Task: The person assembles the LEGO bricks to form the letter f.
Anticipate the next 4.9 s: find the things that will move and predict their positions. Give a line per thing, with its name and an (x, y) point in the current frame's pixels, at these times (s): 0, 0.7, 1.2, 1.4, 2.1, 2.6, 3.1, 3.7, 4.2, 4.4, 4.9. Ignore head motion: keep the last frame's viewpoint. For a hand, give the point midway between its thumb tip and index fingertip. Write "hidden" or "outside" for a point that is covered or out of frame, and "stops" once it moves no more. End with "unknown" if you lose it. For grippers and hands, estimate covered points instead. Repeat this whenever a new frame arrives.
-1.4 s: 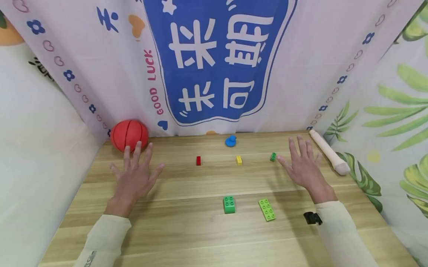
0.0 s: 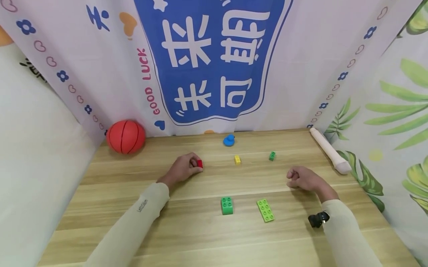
small green brick: (272, 156) (272, 156) (272, 156) (266, 153) (204, 164) (203, 166) stops
right hand: (282, 181) (265, 156) (265, 157) (258, 155) (199, 165) (198, 167) (197, 168) stops

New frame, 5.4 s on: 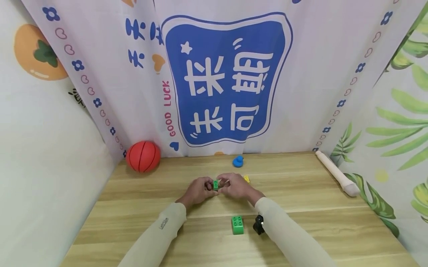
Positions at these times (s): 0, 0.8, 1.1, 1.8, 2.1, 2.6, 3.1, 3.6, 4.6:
lime green flat plate: (276, 230) (276, 230) (276, 232) (275, 228) (275, 228) (275, 228) (265, 217) (243, 196) (216, 182)
right hand: (214, 184) (261, 200) (261, 221) (267, 230) (271, 233) (271, 234) (260, 222) (237, 199) (209, 184)

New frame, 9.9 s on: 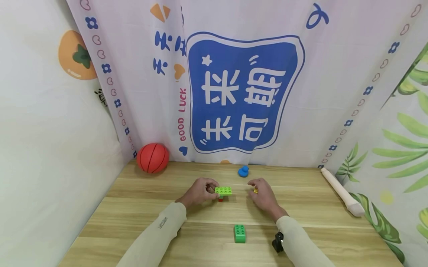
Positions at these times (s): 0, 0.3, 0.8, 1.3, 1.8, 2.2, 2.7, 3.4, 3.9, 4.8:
small yellow brick: (255, 191) (255, 191) (256, 190) (257, 190) (252, 189) (235, 181) (223, 186) stops
right hand: (243, 188) (250, 185) (249, 189) (249, 191) (245, 188) (228, 182) (216, 185) (214, 189) stops

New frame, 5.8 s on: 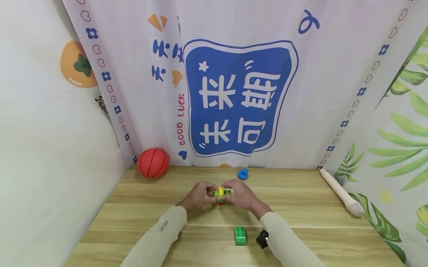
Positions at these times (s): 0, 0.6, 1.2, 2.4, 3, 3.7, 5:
large green brick: (240, 236) (240, 236) (241, 235) (241, 203) (226, 187) stops
right hand: (216, 192) (231, 228) (232, 236) (232, 203) (218, 186) stops

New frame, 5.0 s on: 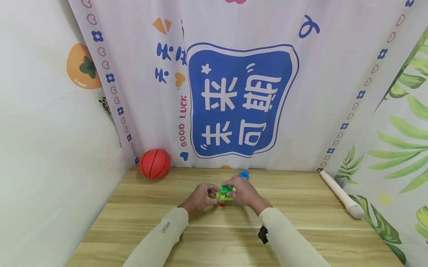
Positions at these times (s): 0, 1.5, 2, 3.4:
right hand: (219, 189) (225, 196) (227, 198) (231, 202)

